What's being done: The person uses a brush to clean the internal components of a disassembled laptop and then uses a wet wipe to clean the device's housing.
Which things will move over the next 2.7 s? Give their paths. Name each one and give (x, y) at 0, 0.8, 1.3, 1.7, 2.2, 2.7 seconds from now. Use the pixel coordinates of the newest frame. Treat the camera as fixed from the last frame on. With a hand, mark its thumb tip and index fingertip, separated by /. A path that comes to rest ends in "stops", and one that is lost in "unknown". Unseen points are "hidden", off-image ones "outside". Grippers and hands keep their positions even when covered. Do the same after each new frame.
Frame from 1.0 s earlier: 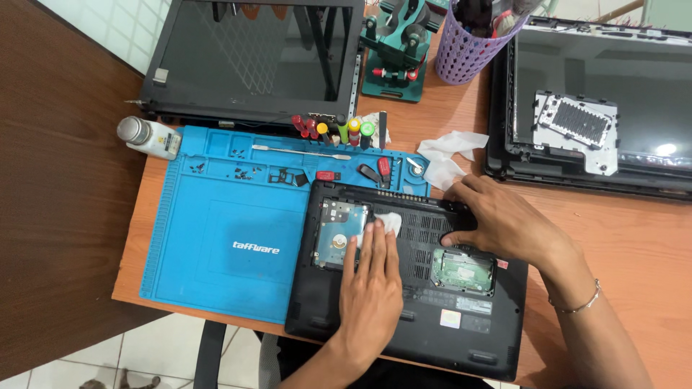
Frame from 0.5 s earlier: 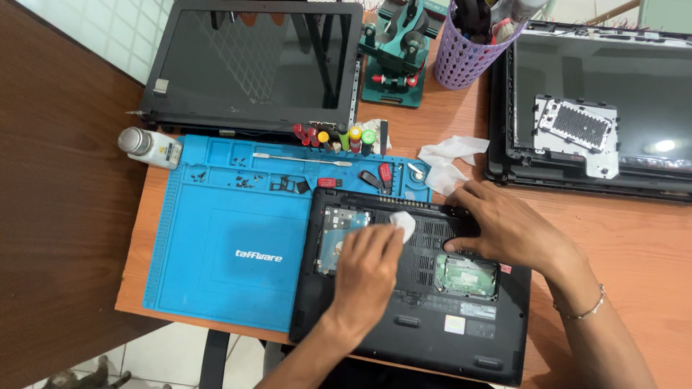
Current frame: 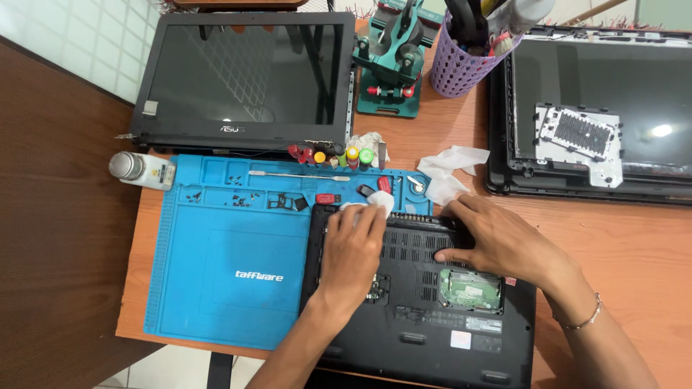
white wet wipe: (378, 202) (334, 205) (340, 210) (297, 211) (334, 210) (317, 205)
left hand: (371, 232)/(377, 208) (314, 229)/(336, 209) (314, 229)/(345, 215) (286, 222)/(306, 208) (324, 220)/(346, 214) (302, 211)/(314, 208)

